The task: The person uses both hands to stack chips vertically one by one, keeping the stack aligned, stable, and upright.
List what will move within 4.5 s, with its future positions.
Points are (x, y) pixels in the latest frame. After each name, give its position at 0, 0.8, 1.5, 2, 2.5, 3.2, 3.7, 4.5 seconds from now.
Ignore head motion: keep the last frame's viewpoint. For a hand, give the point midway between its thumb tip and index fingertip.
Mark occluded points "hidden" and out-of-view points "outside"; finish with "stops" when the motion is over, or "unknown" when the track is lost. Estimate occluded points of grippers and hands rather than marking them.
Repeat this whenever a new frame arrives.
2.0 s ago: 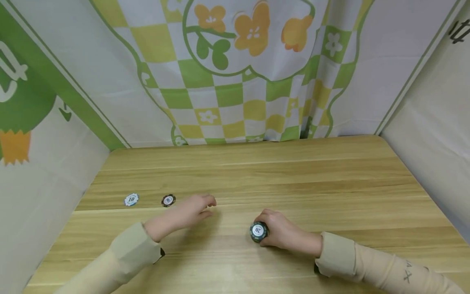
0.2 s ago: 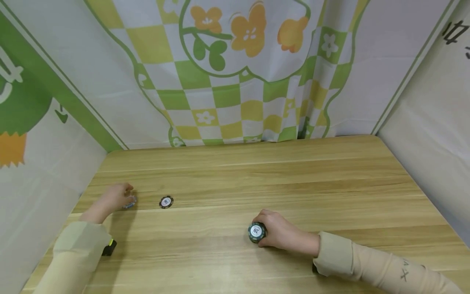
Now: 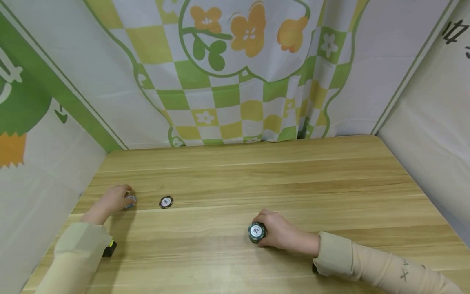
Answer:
light blue poker chip marked 10: (130, 202) (132, 201) (136, 201) (151, 198) (167, 199) (188, 211) (203, 221) (223, 230)
left hand: (130, 194) (131, 200) (135, 198) (150, 199) (163, 201) (183, 209) (197, 217) (216, 227)

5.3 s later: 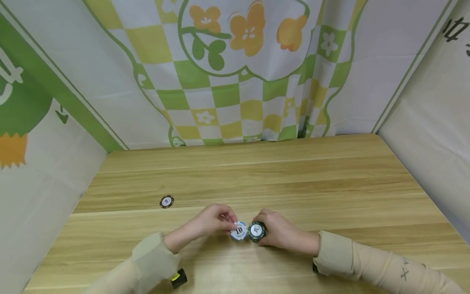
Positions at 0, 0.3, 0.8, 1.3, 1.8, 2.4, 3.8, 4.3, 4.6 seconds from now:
light blue poker chip marked 10: (239, 230) (243, 230) (248, 231) (253, 230) stops
left hand: (230, 224) (233, 224) (238, 225) (243, 225) (245, 224) (236, 219) (178, 198) (168, 200) (167, 199)

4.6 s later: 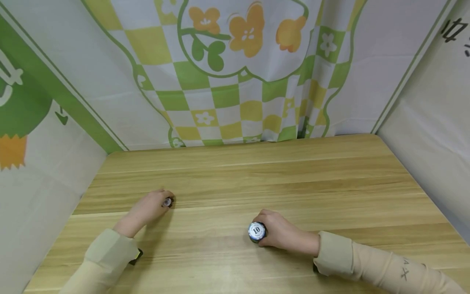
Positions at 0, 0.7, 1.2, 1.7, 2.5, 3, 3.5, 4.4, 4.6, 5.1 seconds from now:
dark brown poker chip marked 100: (167, 202) (170, 203) (172, 205) (178, 206) (195, 213) (208, 219) (216, 224) (236, 228) (240, 227) (246, 228)
left hand: (166, 200) (168, 201) (171, 201) (175, 203) (191, 212) (203, 216) (213, 220) (228, 222) (231, 221) (235, 221)

